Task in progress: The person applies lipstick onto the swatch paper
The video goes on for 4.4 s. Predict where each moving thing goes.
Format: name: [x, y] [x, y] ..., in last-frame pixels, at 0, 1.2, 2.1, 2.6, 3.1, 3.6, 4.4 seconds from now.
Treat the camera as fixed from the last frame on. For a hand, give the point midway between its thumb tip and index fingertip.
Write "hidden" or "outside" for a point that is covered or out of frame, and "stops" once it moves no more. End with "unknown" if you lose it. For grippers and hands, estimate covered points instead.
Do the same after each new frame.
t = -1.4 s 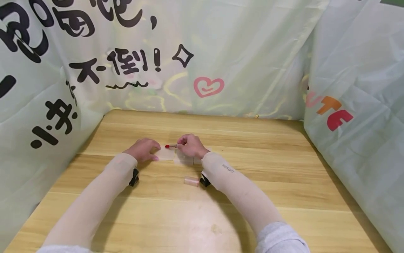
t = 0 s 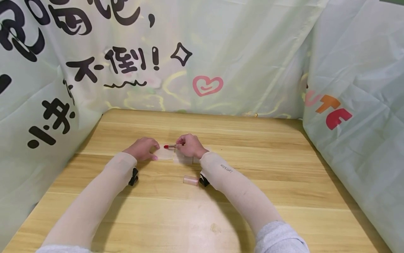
right hand: [178, 145] [177, 150] [176, 152] [176, 151] [178, 149] [181, 146] [188, 143]

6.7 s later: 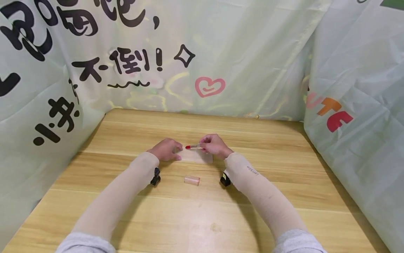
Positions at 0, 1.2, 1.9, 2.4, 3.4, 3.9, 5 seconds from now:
red lipstick in silver tube: [195, 146] [195, 148] [194, 149] [195, 150] [195, 152] [195, 153] [194, 155]
right hand: [202, 145] [202, 146] [202, 147] [202, 148] [203, 150] [203, 151] [203, 153]

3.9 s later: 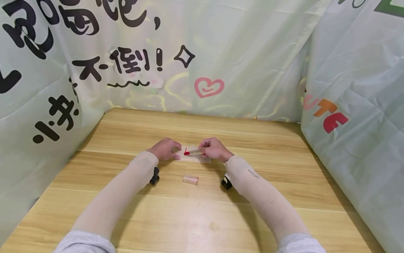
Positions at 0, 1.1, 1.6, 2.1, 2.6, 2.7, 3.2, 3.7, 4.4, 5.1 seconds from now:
red lipstick in silver tube: [194, 153] [193, 155] [194, 156] [193, 156] [193, 154] [193, 154] [196, 151] [201, 148] [208, 148] [211, 148]
left hand: [184, 155] [184, 155] [184, 155] [184, 155] [184, 155] [184, 155] [185, 154] [190, 152] [196, 153] [201, 156]
right hand: [202, 150] [202, 153] [202, 153] [202, 153] [202, 152] [203, 151] [205, 148] [211, 147] [217, 147] [219, 147]

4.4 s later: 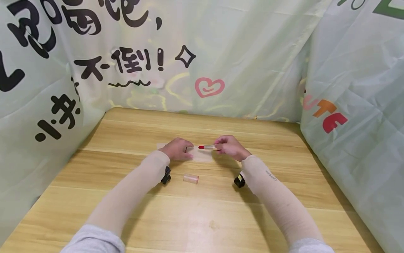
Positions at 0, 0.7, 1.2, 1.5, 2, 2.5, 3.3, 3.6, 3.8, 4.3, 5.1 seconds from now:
red lipstick in silver tube: [208, 148] [211, 148] [211, 148] [211, 148] [211, 149] [210, 151] [210, 152] [210, 153] [210, 154] [210, 155] [211, 157]
right hand: [217, 146] [219, 147] [219, 147] [219, 148] [219, 148] [219, 149] [219, 151] [219, 152] [219, 152] [220, 153] [220, 155]

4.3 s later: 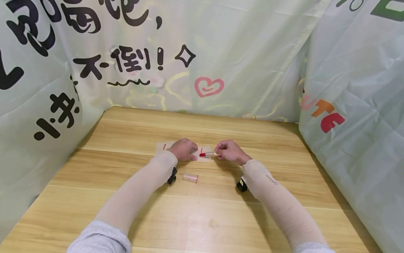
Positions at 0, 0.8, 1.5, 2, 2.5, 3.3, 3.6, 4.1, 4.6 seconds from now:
red lipstick in silver tube: [210, 154] [210, 157] [209, 157] [210, 155] [211, 150] [211, 139] [211, 136] [208, 134] [205, 135]
right hand: [219, 152] [219, 155] [219, 154] [220, 153] [221, 150] [223, 141] [222, 138] [218, 136] [213, 137]

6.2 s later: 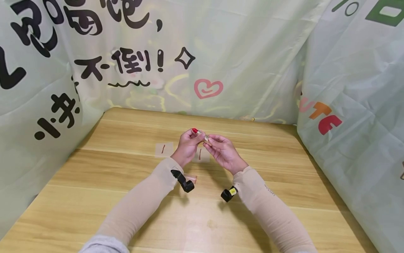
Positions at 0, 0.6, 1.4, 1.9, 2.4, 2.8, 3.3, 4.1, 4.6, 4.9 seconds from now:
red lipstick in silver tube: [203, 137] [204, 137] [206, 138] [206, 138] [205, 137] [207, 138] [208, 139] [215, 145] [218, 153] [218, 157]
left hand: [207, 134] [207, 133] [208, 134] [207, 135] [205, 136] [205, 133] [205, 131] [204, 149] [202, 160] [200, 170]
right hand: [211, 138] [212, 137] [213, 138] [213, 138] [213, 140] [213, 139] [216, 140] [223, 146] [226, 153] [227, 157]

